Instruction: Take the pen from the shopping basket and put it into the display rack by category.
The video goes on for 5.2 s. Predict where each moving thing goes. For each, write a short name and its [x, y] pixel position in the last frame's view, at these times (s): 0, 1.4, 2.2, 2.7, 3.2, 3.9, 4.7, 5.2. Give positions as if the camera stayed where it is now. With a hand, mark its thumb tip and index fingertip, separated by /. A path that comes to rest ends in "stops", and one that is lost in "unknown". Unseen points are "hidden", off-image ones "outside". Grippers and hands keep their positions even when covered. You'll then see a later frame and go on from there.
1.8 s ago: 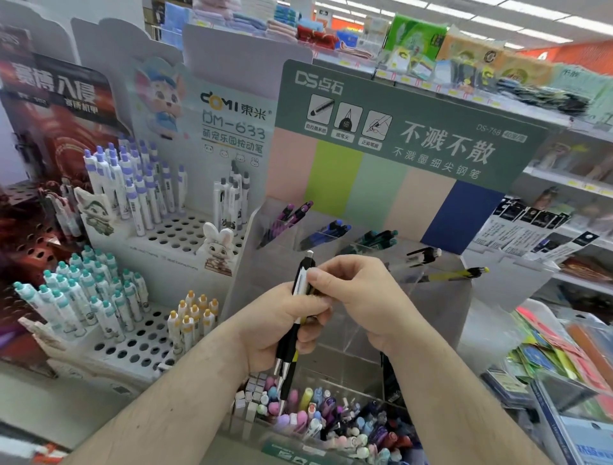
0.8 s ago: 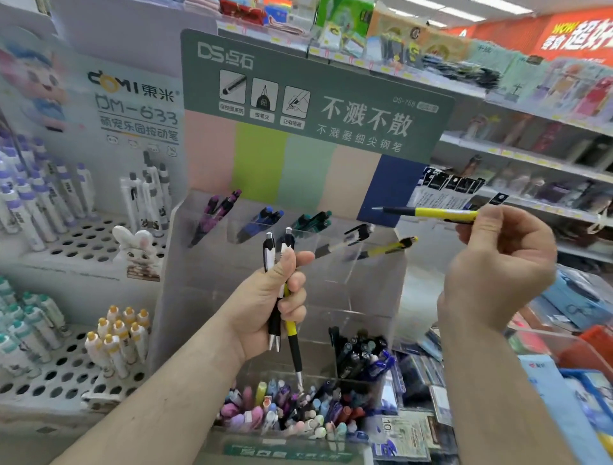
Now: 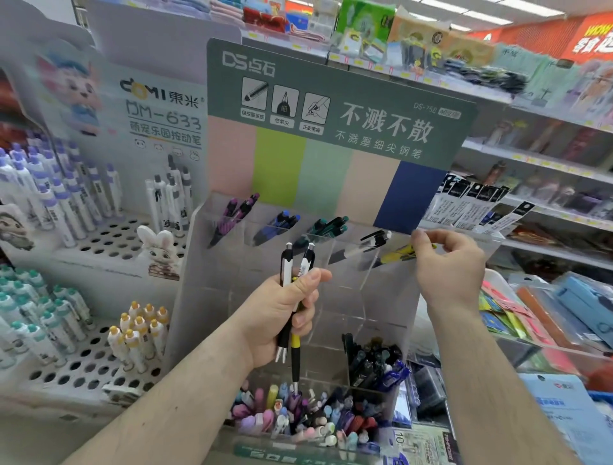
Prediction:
white pen with black grip: [298, 299] [423, 223] [369, 245] [369, 245] hidden hidden hidden hidden
yellow pen with black grip: [296, 337] [305, 333] [304, 343] [345, 298] [426, 249] [402, 250] stops
white pen with black grip: [284, 302] [285, 301] [298, 310] [301, 323] [312, 303] [307, 309] [342, 264] [422, 207]
left hand: [320, 274]/[332, 280] [309, 264]/[327, 268] [333, 295]/[345, 291] [333, 306]/[352, 307] [346, 288]/[364, 276] [332, 293]/[349, 281] [305, 275]/[326, 278] [304, 261]/[332, 252]
right hand: [415, 225]/[418, 237] [463, 205]/[468, 201] [311, 272]/[314, 280] [365, 256]/[364, 264] [478, 244]/[480, 246] [421, 233]/[426, 235] [370, 230]/[380, 222] [478, 191]/[482, 191]

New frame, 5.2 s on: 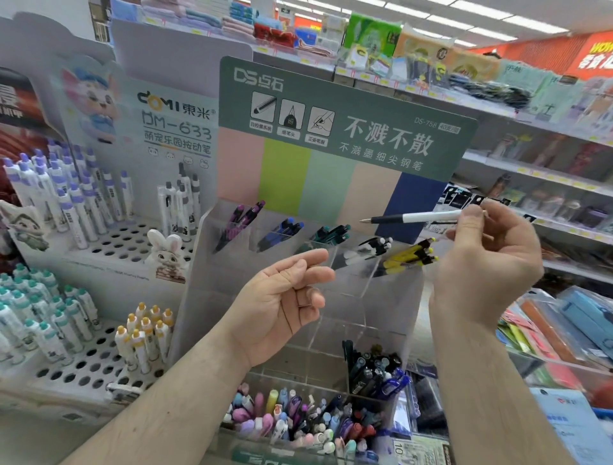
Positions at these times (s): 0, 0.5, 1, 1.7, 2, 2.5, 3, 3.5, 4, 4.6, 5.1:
white pen with black grip: [421, 218] [361, 247] [366, 249] hidden hidden hidden hidden hidden hidden hidden hidden
left hand: [306, 266]/[334, 258] [309, 275]/[332, 266] [276, 284]/[288, 279] outside outside outside outside outside outside outside outside
right hand: [476, 203]/[479, 203] [384, 214]/[375, 210] [261, 242]/[252, 240] outside outside outside outside outside outside outside outside

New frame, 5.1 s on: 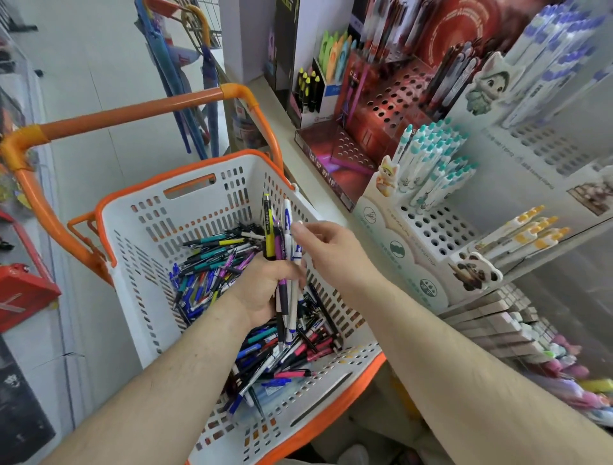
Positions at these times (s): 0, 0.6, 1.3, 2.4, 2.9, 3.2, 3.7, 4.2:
bunch of assorted pens: [283, 268] [340, 268] [611, 303] outside [604, 298] outside outside outside
white pen with blue markings: hidden [422, 254] outside hidden hidden hidden outside outside
purple pen with black grip: [281, 273] [335, 267] [603, 303] outside [601, 304] outside outside outside
yellow pen with black grip: hidden hidden hidden outside [595, 258] outside outside outside
left hand: [305, 275]/[311, 271] [372, 268]/[365, 246] outside outside outside outside outside outside
right hand: [290, 223]/[290, 234] [473, 236]/[460, 240] outside outside outside outside outside unknown

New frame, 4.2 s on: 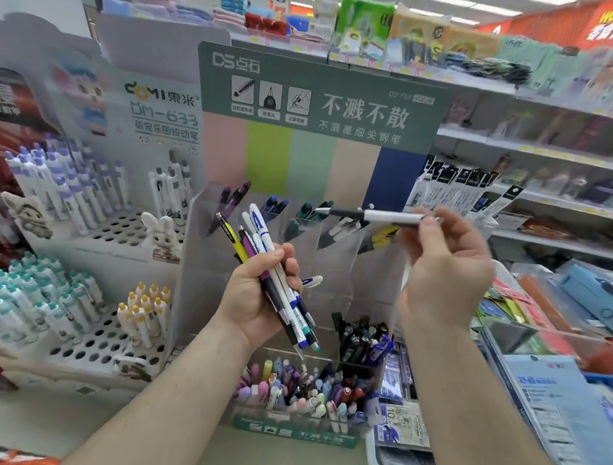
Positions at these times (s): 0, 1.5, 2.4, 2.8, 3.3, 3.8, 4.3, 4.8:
bunch of assorted pens: [270, 278] [255, 317] [246, 313] [237, 326] [229, 333] [230, 309] [228, 313] [224, 322]
white pen with black grip: [378, 216] [345, 218] [345, 218] hidden hidden hidden hidden hidden
white pen with blue markings: hidden [296, 290] [296, 275] [290, 278] [283, 283] stops
white pen with blue markings: hidden [259, 292] [243, 294] [242, 302] [304, 258] [300, 273] [292, 259] [289, 267]
white pen with blue markings: hidden hidden hidden hidden [233, 355] [233, 323] [231, 326] [222, 345]
purple pen with black grip: [268, 286] [256, 331] [246, 324] [239, 336] [231, 338] [232, 309] [229, 316] [227, 325]
yellow pen with black grip: [243, 259] [243, 286] [229, 287] [229, 293] [217, 302] [205, 279] [208, 283] [214, 290]
left hand: [295, 256]/[284, 246] [295, 306]/[284, 297] [274, 302]/[265, 287] [270, 329]/[268, 308] [260, 317]/[254, 314] [253, 282]/[244, 272] [255, 290]/[243, 282] [263, 317]/[255, 300]
right hand: [424, 220]/[430, 210] [311, 234]/[309, 262] [311, 257]/[309, 249] [271, 257]/[277, 251] [332, 218]/[330, 224] [340, 244]/[350, 246] [320, 233]/[321, 233] [271, 258]/[273, 259]

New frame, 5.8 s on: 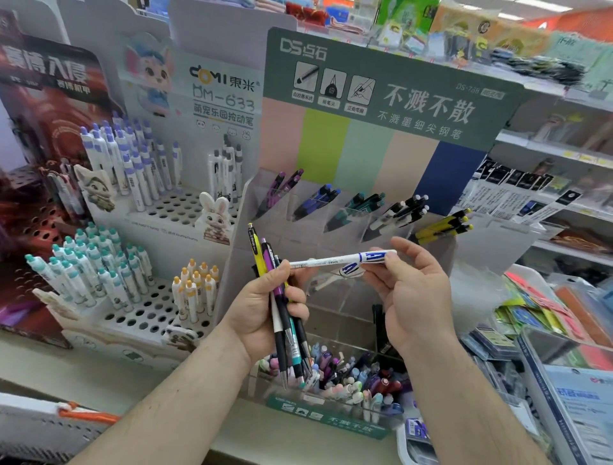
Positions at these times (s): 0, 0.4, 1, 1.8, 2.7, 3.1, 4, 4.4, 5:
bunch of assorted pens: [280, 307] [282, 304] [288, 313] [258, 265] [238, 272] [245, 312] [362, 275] [367, 273] [352, 282]
white pen with blue markings: [340, 260] [353, 249] [350, 257] [346, 267] stops
purple pen with black grip: [280, 302] [286, 306] [300, 303] [329, 190] [269, 199] [277, 191] stops
yellow pen with black grip: [263, 273] [267, 272] [287, 277] hidden [228, 229] [278, 212] [488, 200] [453, 215] [428, 226]
white pen with black grip: [278, 326] [280, 327] [283, 341] [256, 283] [238, 293] [240, 320] [358, 291] [364, 289] [349, 300]
left hand: [295, 268]/[307, 272] [305, 274]/[298, 275] [327, 297]/[321, 300] [246, 207]/[273, 225] [277, 238]/[259, 250] [285, 277]/[271, 279] [382, 229]/[379, 239] [391, 225]/[384, 236] [370, 233]/[379, 245]
right hand: [390, 254]/[390, 241] [385, 229]/[378, 221] [295, 260]/[302, 261] [367, 169]/[379, 165] [256, 152]/[265, 159] [294, 166]/[297, 186] [557, 204]/[555, 192] [480, 195]/[478, 186] [437, 200]/[428, 192]

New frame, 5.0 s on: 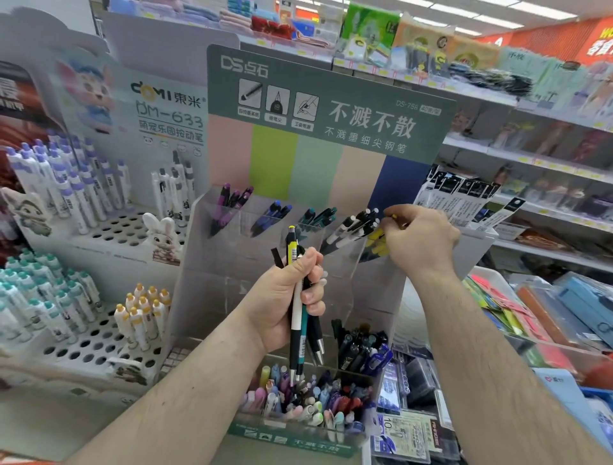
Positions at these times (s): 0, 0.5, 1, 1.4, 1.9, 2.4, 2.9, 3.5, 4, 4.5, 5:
bunch of assorted pens: [299, 302] [288, 328] [254, 334] [241, 320] [286, 296] [301, 299] [283, 305] [245, 304] [233, 316] [255, 300] [271, 296]
yellow pen with black grip: [378, 240] [394, 238] hidden hidden hidden hidden hidden hidden hidden hidden hidden
yellow pen with black grip: [293, 273] [293, 286] [329, 248] [316, 254] [451, 202] [382, 238] [386, 238] [386, 238] [386, 238] hidden hidden
white pen with black grip: [296, 321] [285, 340] [249, 344] [233, 330] [280, 308] [296, 311] [287, 312] [266, 321] [311, 252] [329, 247] [373, 198]
left hand: [316, 251]/[325, 263] [328, 287]/[315, 298] [275, 279]/[292, 285] [256, 269]/[258, 264] [306, 251]/[311, 250] [322, 255]/[327, 253] [297, 244]/[297, 261] [238, 229]/[250, 261] [255, 261]/[269, 281] [269, 253]/[283, 255] [284, 244]/[295, 247]
right hand: [388, 213]/[380, 205] [290, 249]/[302, 256] [362, 221]/[353, 228] [347, 234]/[341, 245] [495, 201]/[503, 184] [401, 221]/[396, 207] [284, 286]/[302, 281] [262, 315]/[257, 288] [297, 256]/[304, 246] [365, 231]/[369, 222] [400, 179]/[405, 169]

